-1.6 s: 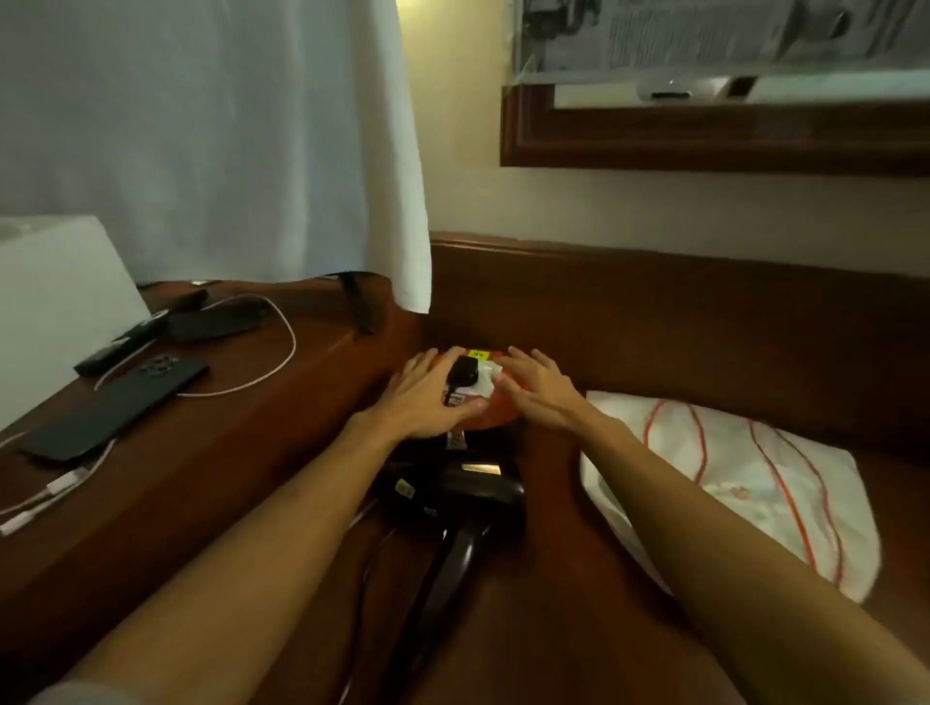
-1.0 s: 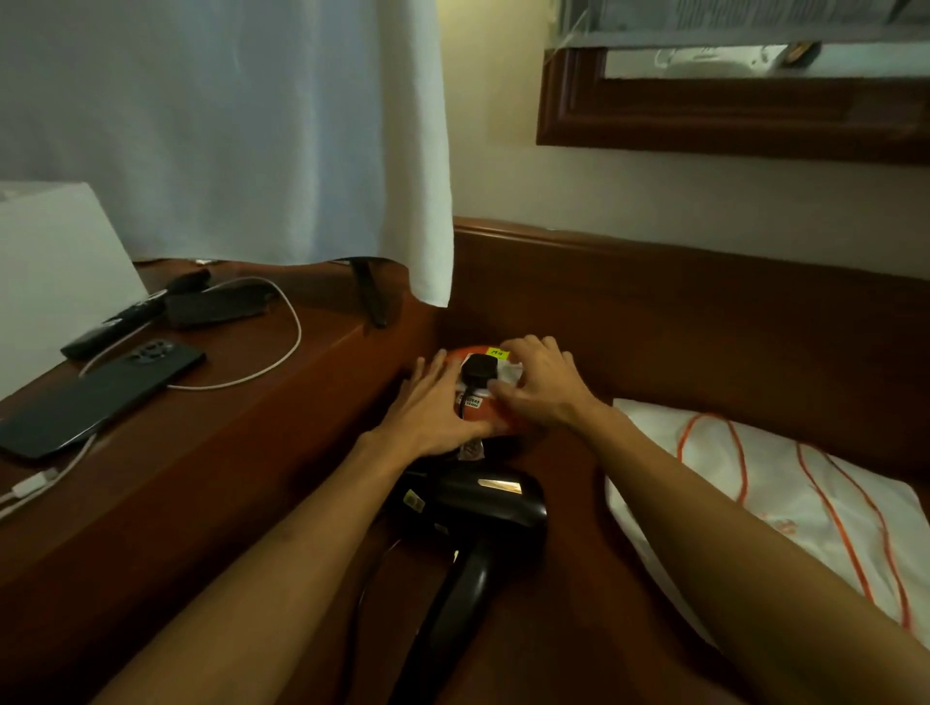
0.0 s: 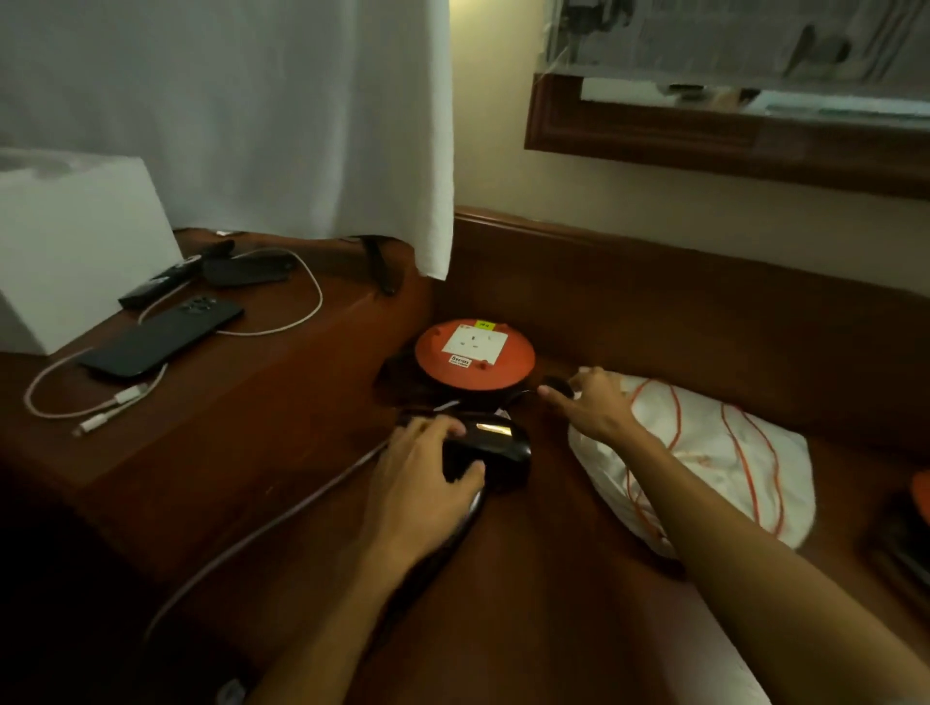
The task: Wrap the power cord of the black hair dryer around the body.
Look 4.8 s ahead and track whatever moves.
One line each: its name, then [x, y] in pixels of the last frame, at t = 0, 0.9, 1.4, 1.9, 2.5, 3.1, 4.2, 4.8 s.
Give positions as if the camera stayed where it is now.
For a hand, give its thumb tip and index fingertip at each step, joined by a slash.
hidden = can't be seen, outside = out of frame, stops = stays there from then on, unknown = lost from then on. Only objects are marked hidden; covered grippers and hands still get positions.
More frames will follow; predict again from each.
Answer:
black hair dryer with power cord: [468, 462] [616, 442] [758, 410] [580, 459] [561, 578] [533, 607] [486, 512] [485, 513]
left hand: [481, 462]/[468, 431] [605, 563]/[565, 530] [683, 596]/[704, 676] outside/[722, 692] [635, 605]/[624, 551] [624, 664]/[600, 583] [504, 480]/[509, 485] unknown
right hand: [536, 385]/[567, 408] [625, 475]/[566, 469] [711, 451]/[685, 443] [625, 526]/[615, 474] [649, 611]/[593, 605] [625, 659]/[603, 615] [493, 605]/[486, 618] [531, 601]/[527, 640]

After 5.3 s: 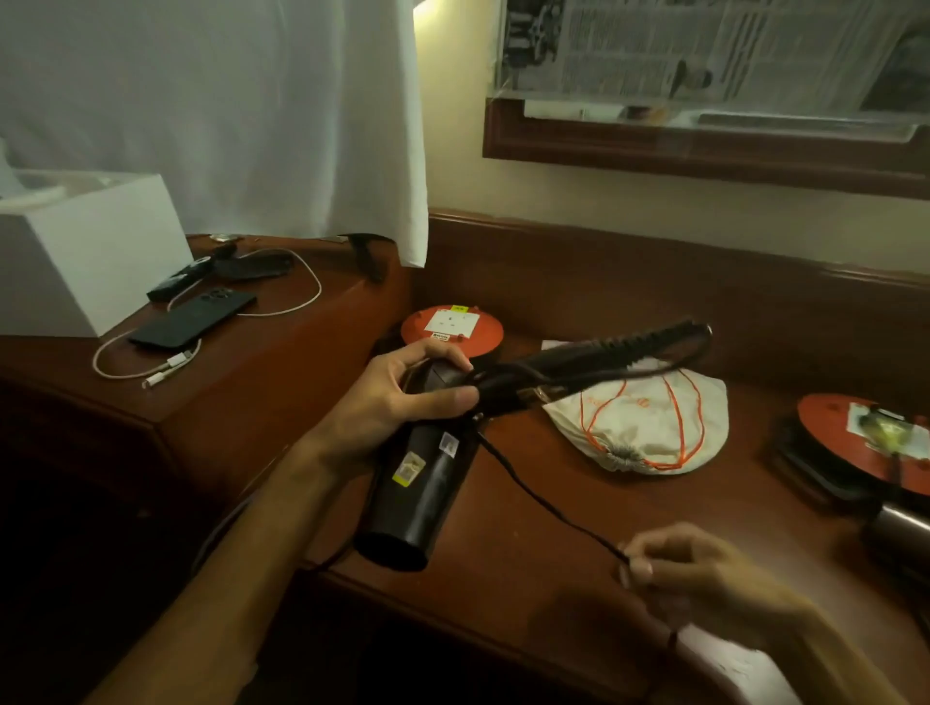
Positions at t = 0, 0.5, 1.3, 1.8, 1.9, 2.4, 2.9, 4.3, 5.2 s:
black hair dryer with power cord: [450, 414] [481, 484] [454, 474] [461, 492] [463, 489] [460, 485] [459, 508] [487, 495] [497, 503]
left hand: [476, 404]/[469, 370] [522, 486]/[505, 439] [476, 462]/[470, 439] [491, 486]/[484, 456] [491, 484]/[485, 457] [485, 479]/[480, 448] [488, 515]/[485, 477] [505, 477]/[507, 443] [531, 495]/[521, 480]
right hand: [627, 576]/[631, 594] [584, 408]/[572, 426] [537, 515]/[509, 506] [500, 429]/[525, 442] [503, 435]/[521, 457] [533, 574]/[507, 545] [515, 477]/[522, 485] [553, 456]/[547, 474] [556, 493]/[538, 493]

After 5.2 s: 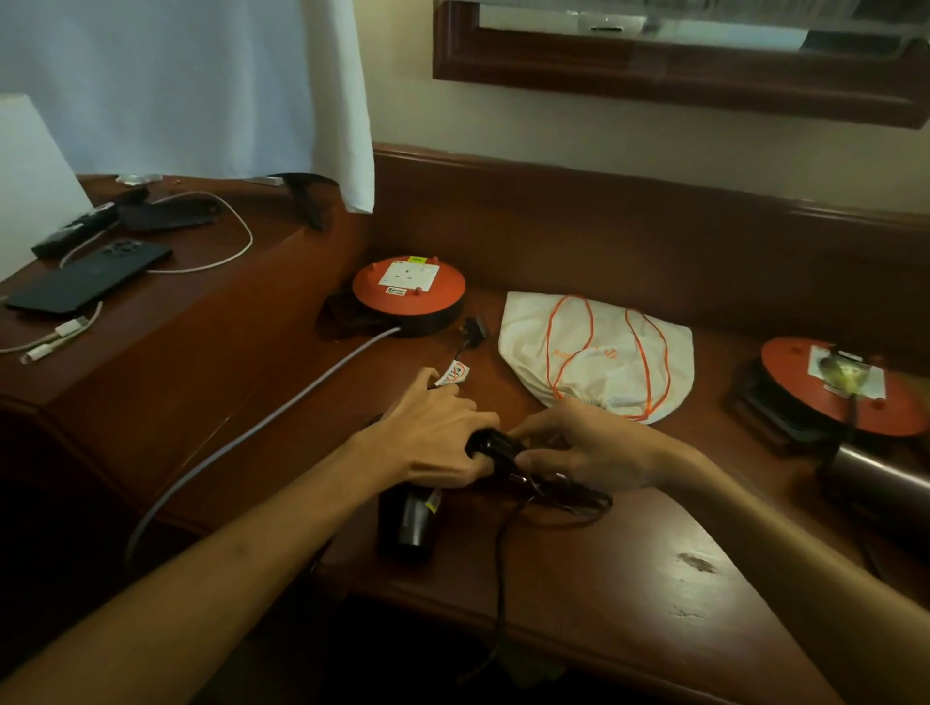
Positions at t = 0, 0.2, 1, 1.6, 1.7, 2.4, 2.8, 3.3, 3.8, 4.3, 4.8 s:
black hair dryer with power cord: [458, 468] [458, 464] [421, 452] [428, 460] [434, 463] [440, 436] [446, 450] [448, 509] [457, 512] [469, 522] [453, 494]
left hand: [494, 457]/[484, 441] [505, 462]/[489, 437] [461, 454]/[475, 405] [479, 456]/[471, 418] [489, 459]/[475, 419] [498, 407]/[493, 385] [495, 432]/[495, 405] [502, 490]/[501, 463] [513, 489]/[490, 474] [541, 504]/[525, 480] [511, 453]/[507, 437]
right hand: [519, 455]/[501, 455] [540, 463]/[527, 470] [500, 491]/[487, 491] [478, 414]/[511, 423] [476, 404]/[501, 421] [587, 338]/[633, 361] [553, 520]/[591, 553] [523, 473]/[551, 473] [518, 456]/[523, 473] [510, 463]/[538, 477] [553, 495]/[525, 495]

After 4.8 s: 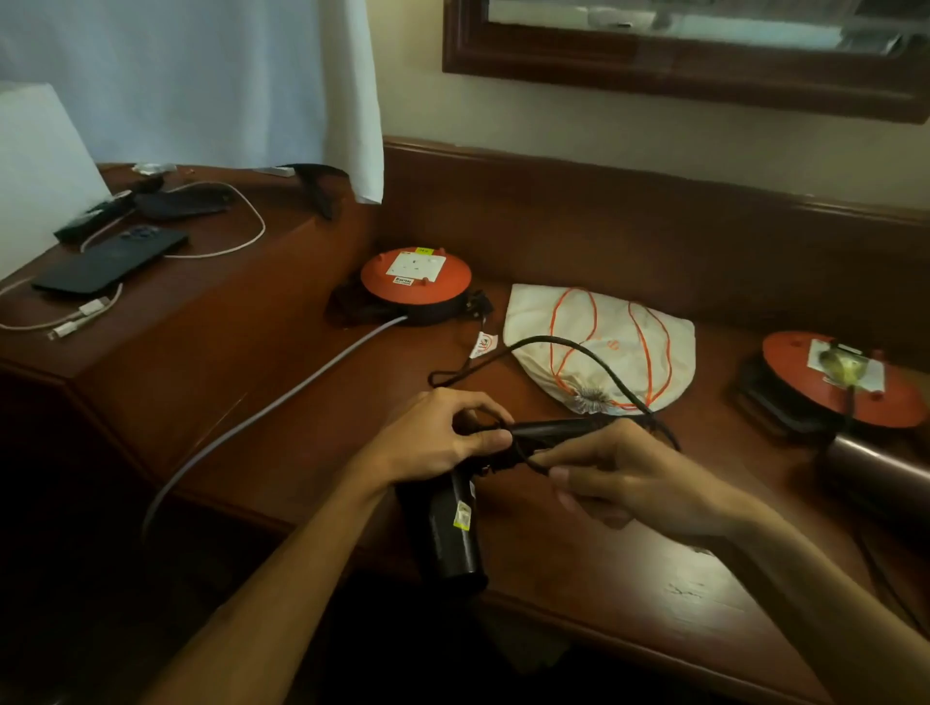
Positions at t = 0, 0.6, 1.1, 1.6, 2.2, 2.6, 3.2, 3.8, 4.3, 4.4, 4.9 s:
black hair dryer with power cord: [458, 472] [446, 465] [444, 491] [457, 482] [454, 485] [456, 483] [447, 481] [451, 484] [456, 459] [445, 446] [436, 462]
left hand: [514, 435]/[511, 419] [504, 436]/[495, 419] [513, 470]/[506, 408] [513, 448]/[507, 423] [526, 460]/[522, 420] [518, 441]/[510, 420] [492, 437]/[500, 418] [525, 480]/[499, 402] [515, 415]/[510, 396] [499, 407]/[498, 392] [501, 444]/[498, 411]
right hand: [554, 473]/[527, 472] [563, 505]/[568, 533] [494, 436]/[520, 438] [509, 412]/[532, 440] [501, 418]/[505, 441] [550, 479]/[522, 479] [515, 483]/[505, 467] [510, 428]/[528, 441] [532, 425]/[523, 443] [529, 432]/[501, 430] [520, 463]/[518, 461]

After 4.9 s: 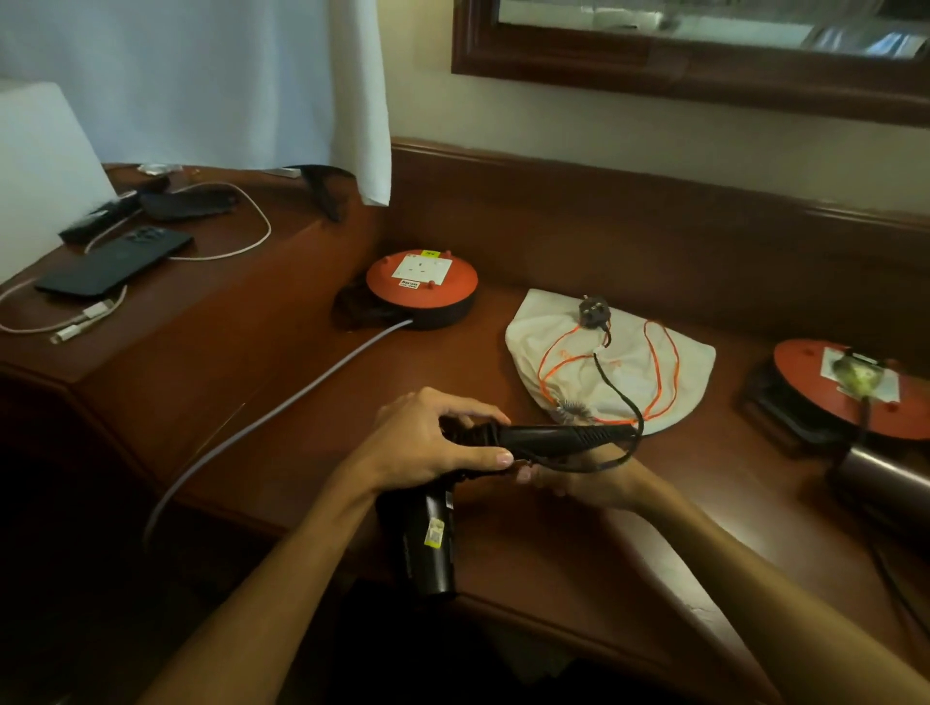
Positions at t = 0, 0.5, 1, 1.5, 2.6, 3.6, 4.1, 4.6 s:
black hair dryer with power cord: [443, 472] [446, 472] [449, 473] [440, 462] [445, 483] [432, 459] [431, 482] [452, 503]
left hand: [510, 455]/[506, 420] [510, 451]/[500, 387] [517, 444]/[510, 408] [499, 407]/[500, 405] [515, 436]/[511, 421] [485, 395]/[482, 387] [493, 445]/[499, 421] [531, 462]/[523, 420]
right hand: [528, 472]/[526, 470] [492, 394]/[519, 411] [522, 412]/[537, 423] [538, 454]/[498, 429] [502, 416]/[521, 440] [521, 442]/[495, 420] [524, 465]/[538, 459] [516, 417]/[499, 400]

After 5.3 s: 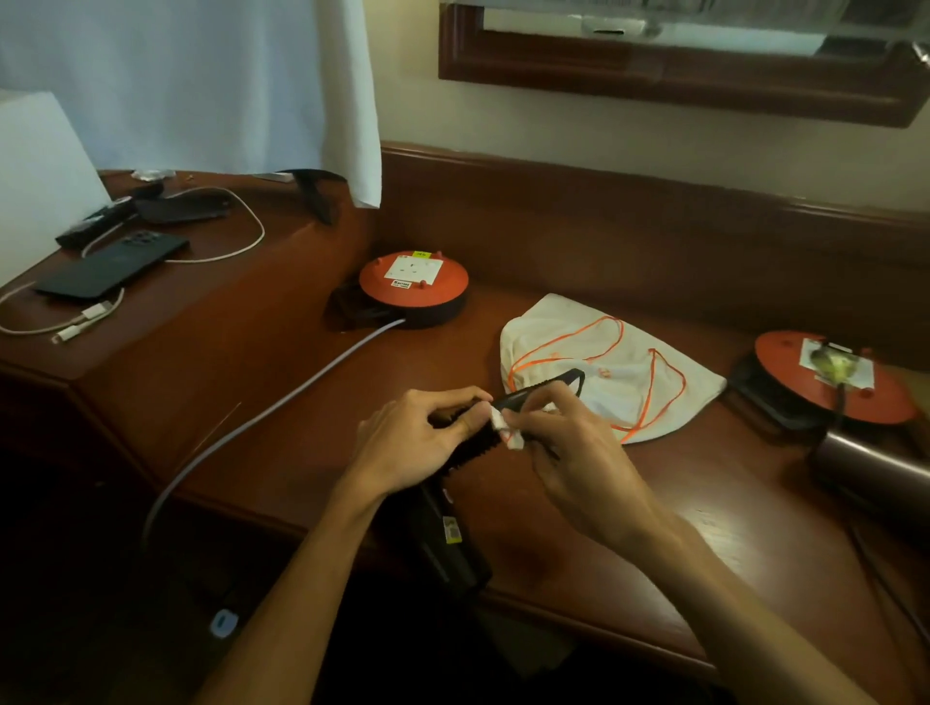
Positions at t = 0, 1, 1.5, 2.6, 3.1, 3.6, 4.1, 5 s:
black hair dryer with power cord: [440, 472] [444, 471] [444, 465] [453, 458] [444, 469] [437, 460] [456, 403] [454, 384]
left hand: [493, 400]/[496, 391] [504, 422]/[489, 397] [514, 418]/[496, 408] [513, 400]/[494, 396] [527, 425]/[499, 427] [447, 480]/[391, 414] [419, 404]/[420, 356] [474, 470]/[465, 411]
right hand: [531, 437]/[500, 421] [509, 435]/[488, 465] [540, 433]/[540, 422] [565, 400]/[562, 378] [556, 465]/[555, 410] [530, 459]/[525, 416] [482, 480]/[505, 463] [473, 384]/[479, 348]

